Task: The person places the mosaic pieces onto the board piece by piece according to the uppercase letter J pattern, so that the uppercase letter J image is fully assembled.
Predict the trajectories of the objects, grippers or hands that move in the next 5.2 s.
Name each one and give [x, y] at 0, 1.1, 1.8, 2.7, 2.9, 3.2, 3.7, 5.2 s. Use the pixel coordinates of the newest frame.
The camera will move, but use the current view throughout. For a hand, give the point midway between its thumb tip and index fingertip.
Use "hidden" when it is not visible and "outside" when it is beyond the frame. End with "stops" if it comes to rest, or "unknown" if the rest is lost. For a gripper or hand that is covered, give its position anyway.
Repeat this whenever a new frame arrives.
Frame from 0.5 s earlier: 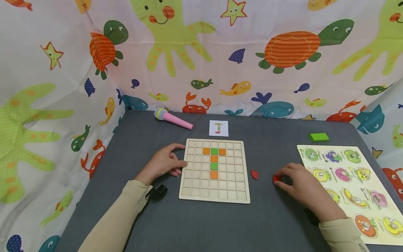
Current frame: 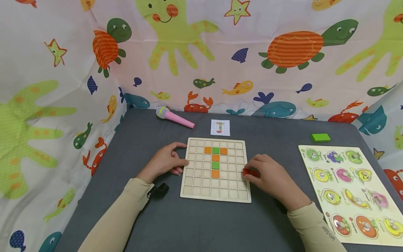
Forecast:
red quarter-circle mosaic piece: [246, 172] [215, 181] stops
red quarter-circle mosaic piece: [255, 174] [255, 174] [255, 174] [255, 174] [255, 173] [255, 173] [256, 173] [228, 171]
right hand: [246, 174] [216, 182] [216, 182] [219, 180] [224, 178] [243, 176] [257, 176] [229, 173]

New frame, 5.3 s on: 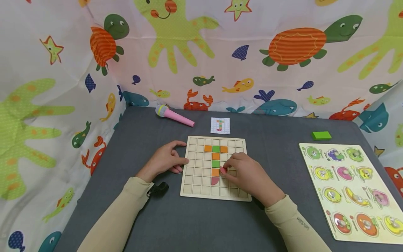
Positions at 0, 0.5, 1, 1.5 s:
red quarter-circle mosaic piece: [223, 171] [205, 177] stops
right hand: [225, 172] [207, 178] stops

